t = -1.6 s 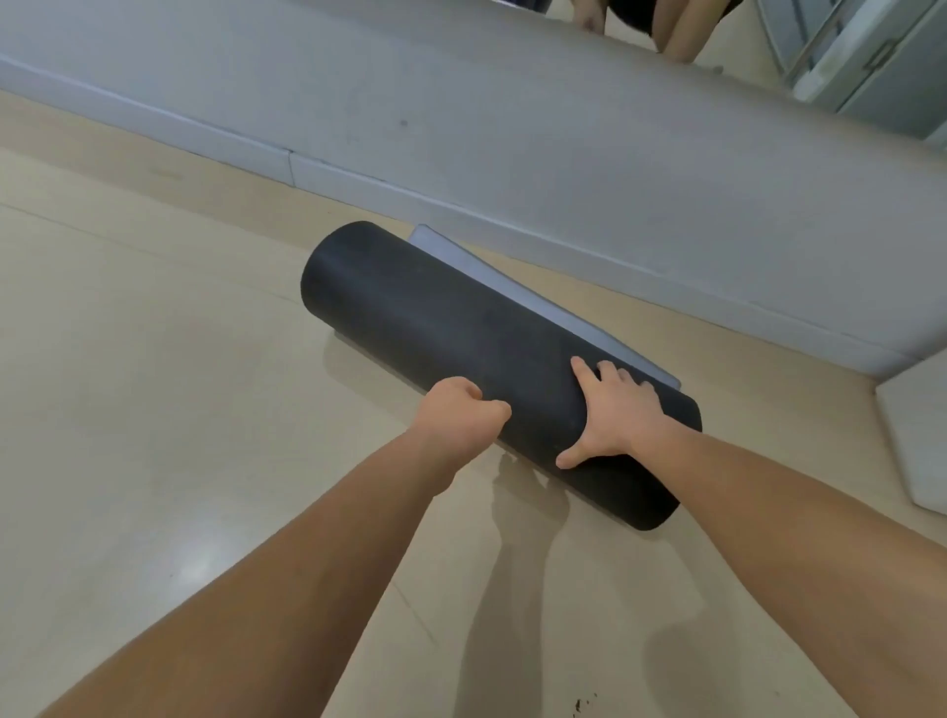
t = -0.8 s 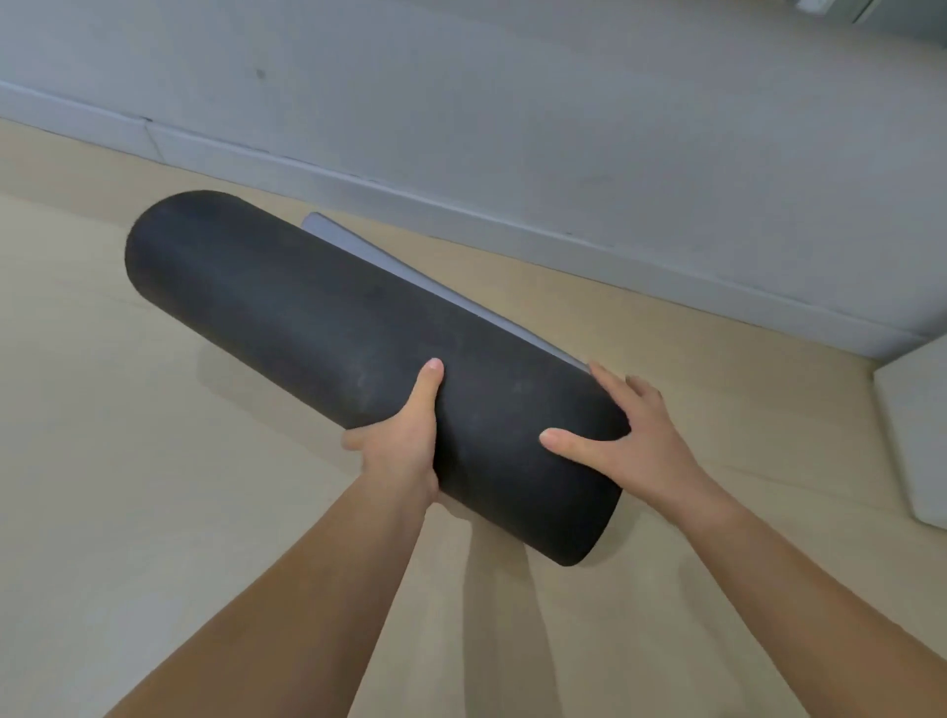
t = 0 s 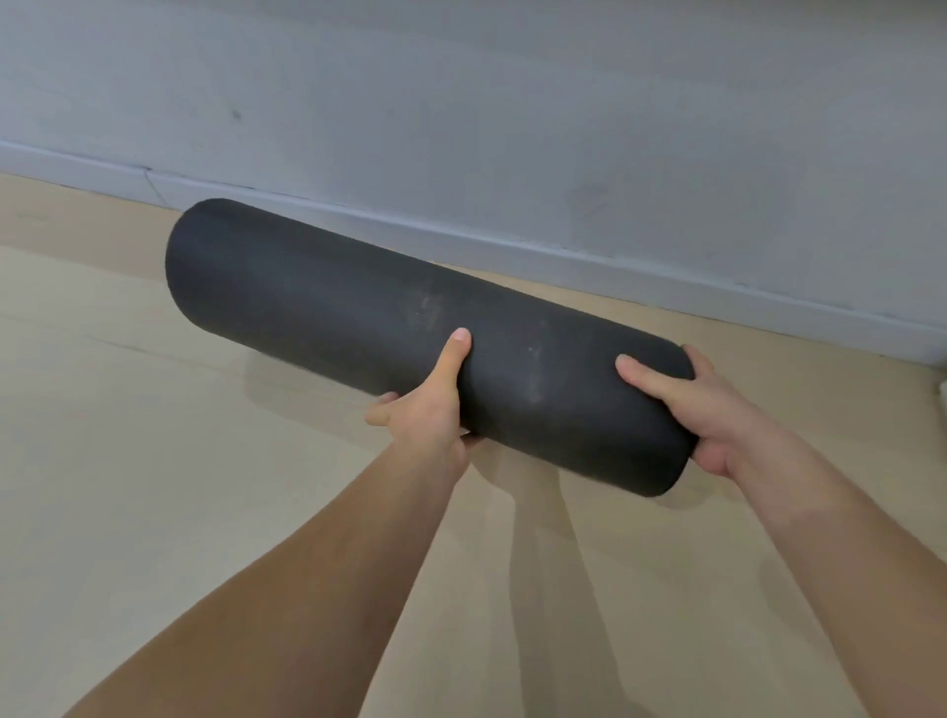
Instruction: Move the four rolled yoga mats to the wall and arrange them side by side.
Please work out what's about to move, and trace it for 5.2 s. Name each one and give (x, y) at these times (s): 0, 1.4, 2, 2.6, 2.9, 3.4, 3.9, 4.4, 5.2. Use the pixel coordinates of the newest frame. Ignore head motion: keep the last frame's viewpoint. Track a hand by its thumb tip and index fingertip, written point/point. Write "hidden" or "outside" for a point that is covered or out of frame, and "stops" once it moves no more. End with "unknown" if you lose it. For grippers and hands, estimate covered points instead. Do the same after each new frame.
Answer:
rolled black yoga mat with scuffs: (436, 343) (529, 266) (532, 294) (509, 318) (514, 333) (402, 420) (264, 641) (298, 581) (426, 477)
left hand: (473, 338)/(410, 388) (538, 366)/(501, 369) (509, 380)/(471, 374) (522, 326)/(484, 365) (529, 338)/(495, 366) (382, 410)/(387, 410) (344, 537)/(399, 454) (358, 614)/(389, 707) (401, 482)/(421, 511)
right hand: (611, 360)/(640, 347) (610, 351)/(637, 224) (600, 381)/(626, 239) (598, 310)/(624, 267) (591, 286)/(602, 289) (476, 446)/(505, 474) outside/(353, 489) (431, 542)/(414, 413) (506, 495)/(487, 356)

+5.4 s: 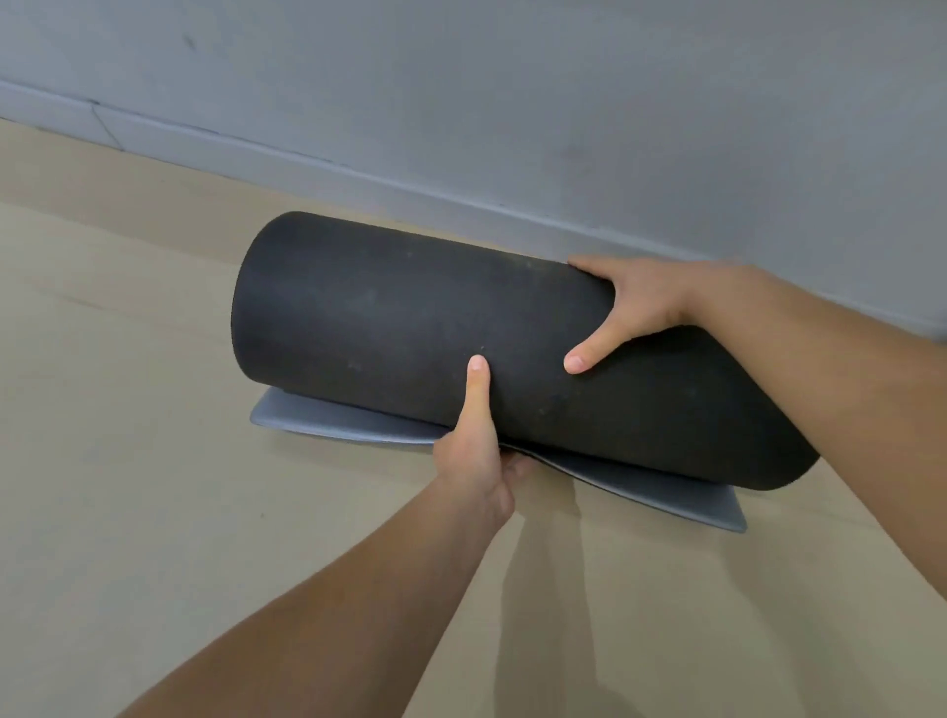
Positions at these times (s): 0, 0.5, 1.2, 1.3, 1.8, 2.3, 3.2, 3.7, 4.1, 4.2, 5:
rolled black yoga mat with scuffs: (515, 355) (588, 292) (605, 292) (611, 281) (628, 277) (622, 253) stops
left hand: (491, 351)/(492, 397) (570, 286)/(557, 339) (563, 319)/(552, 348) (568, 316)/(553, 347) (512, 364)/(495, 378) (54, 490)/(83, 510) unknown
right hand: (564, 377)/(552, 286) (609, 345)/(627, 204) (597, 372)/(597, 265) (597, 365)/(603, 254) (555, 363)/(571, 268) (39, 510)/(94, 456) outside outside outside outside outside

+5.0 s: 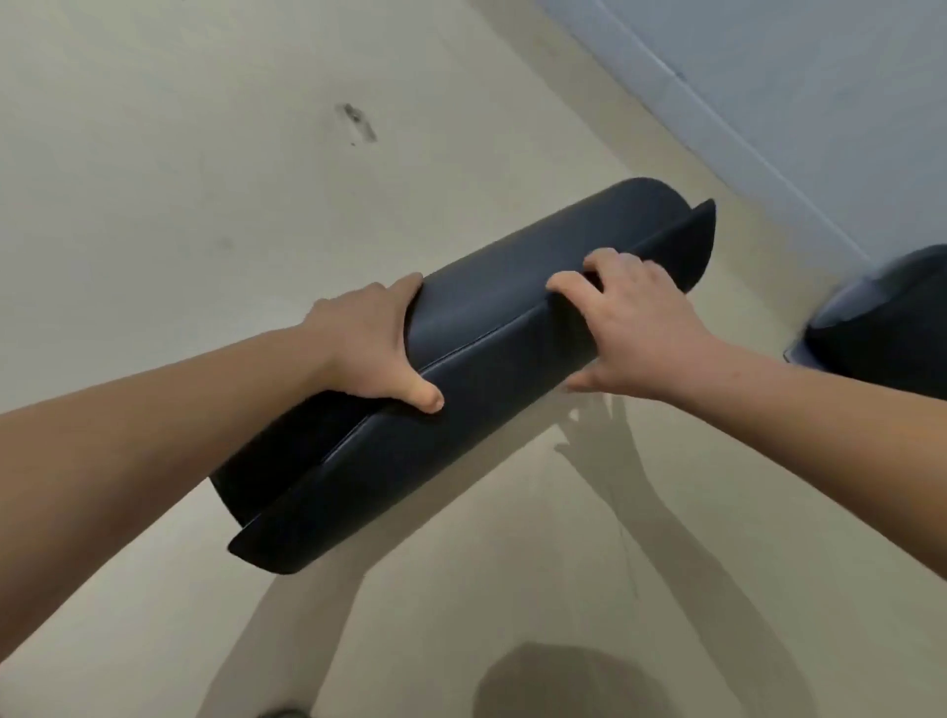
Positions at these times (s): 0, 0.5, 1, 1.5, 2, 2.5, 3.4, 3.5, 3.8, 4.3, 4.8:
rolled black yoga mat: (481, 363) (562, 409) (911, 515) outside outside outside outside outside outside outside outside
left hand: (452, 409)/(428, 315) (469, 435)/(551, 339) (812, 496)/(937, 454) outside outside outside (902, 541)/outside (914, 580)/(931, 560) (891, 582)/(877, 571) outside/(923, 516) outside
right hand: (551, 383)/(547, 271) (597, 498)/(600, 347) (913, 607)/outside outside outside outside outside outside outside outside outside

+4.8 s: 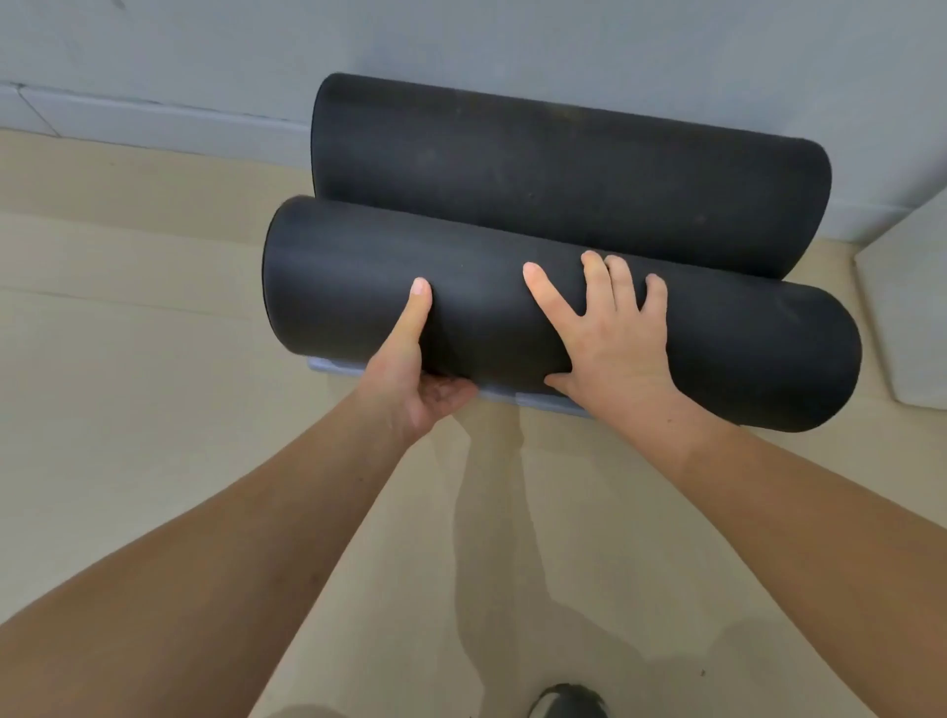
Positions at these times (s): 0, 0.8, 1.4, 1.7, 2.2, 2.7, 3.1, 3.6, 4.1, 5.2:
rolled black yoga mat: (555, 314) (539, 317) (581, 333) (575, 326) (308, 377) stops
left hand: (441, 287)/(445, 334) (457, 322)/(457, 363) (352, 296)/(286, 308) (341, 291)/(292, 307) (235, 364)/(209, 361) outside outside unknown
right hand: (551, 388)/(541, 261) (549, 392)/(542, 278) (458, 379)/(418, 248) (448, 377)/(408, 247) (321, 394)/(337, 350) outside outside unknown

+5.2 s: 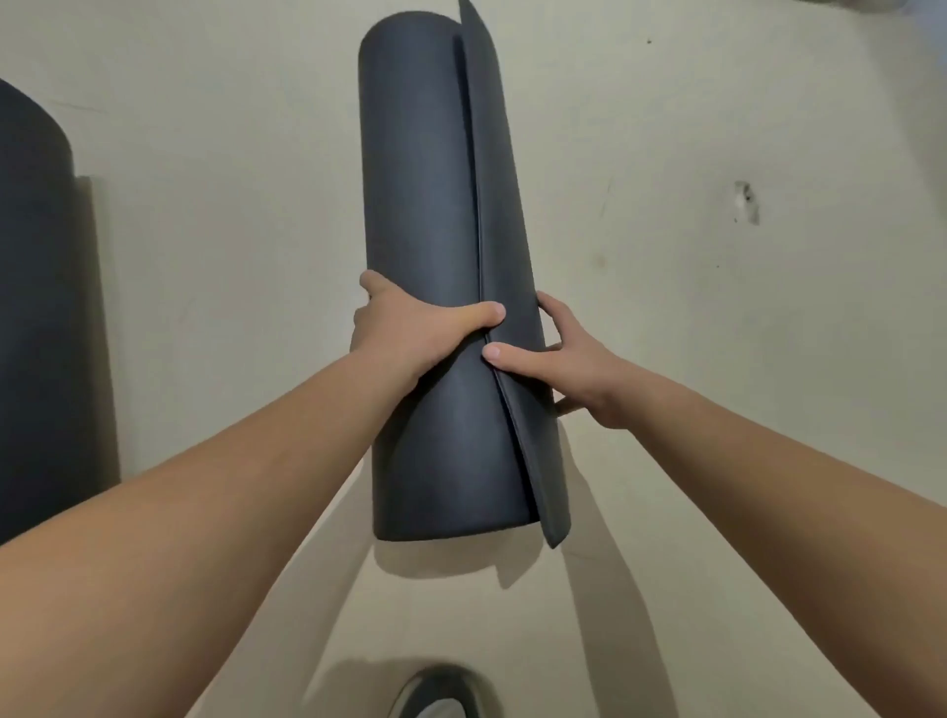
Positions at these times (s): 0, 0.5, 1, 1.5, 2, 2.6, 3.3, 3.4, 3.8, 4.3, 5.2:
rolled black yoga mat with eyelets: (451, 289) (763, 324) (778, 315) (839, 303) (921, 322) outside outside outside outside outside outside
left hand: (506, 307)/(394, 284) (643, 390)/(721, 265) (661, 374)/(733, 248) (781, 320)/(703, 364) (791, 345)/(763, 360) outside outside outside outside outside outside
right hand: (481, 348)/(529, 292) (769, 411)/(788, 264) (765, 394)/(758, 242) (779, 380)/(770, 227) (809, 379)/(832, 251) outside outside outside outside outside outside

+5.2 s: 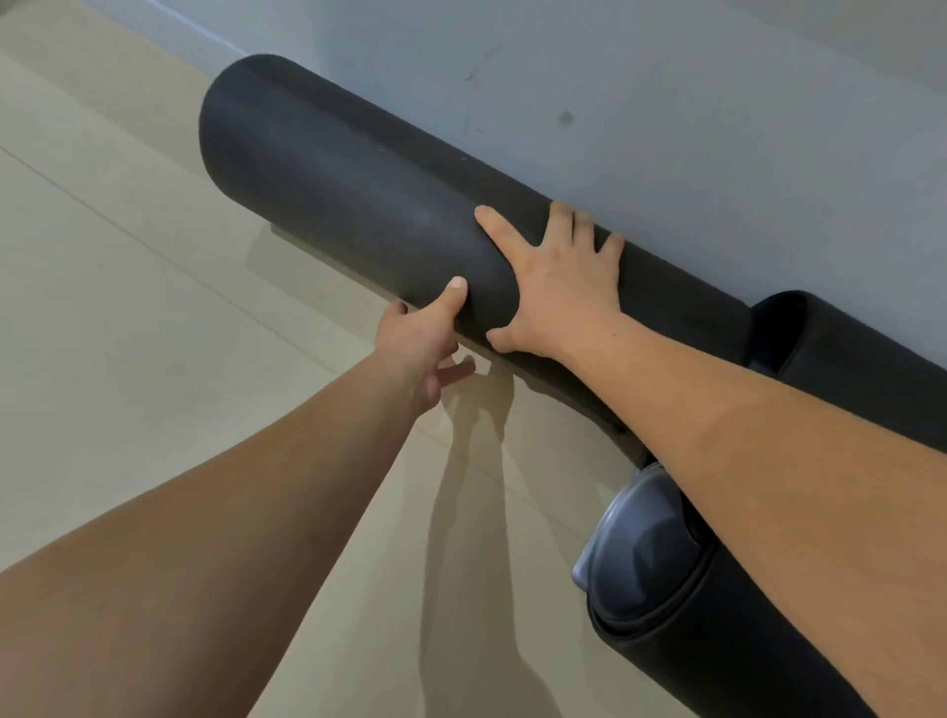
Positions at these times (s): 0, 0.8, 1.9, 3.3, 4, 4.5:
rolled black yoga mat with eyelets: (481, 249) (324, 329) hidden hidden hidden hidden
left hand: (461, 282)/(429, 299) outside unknown
right hand: (483, 331)/(486, 194) outside/(20, 556) unknown

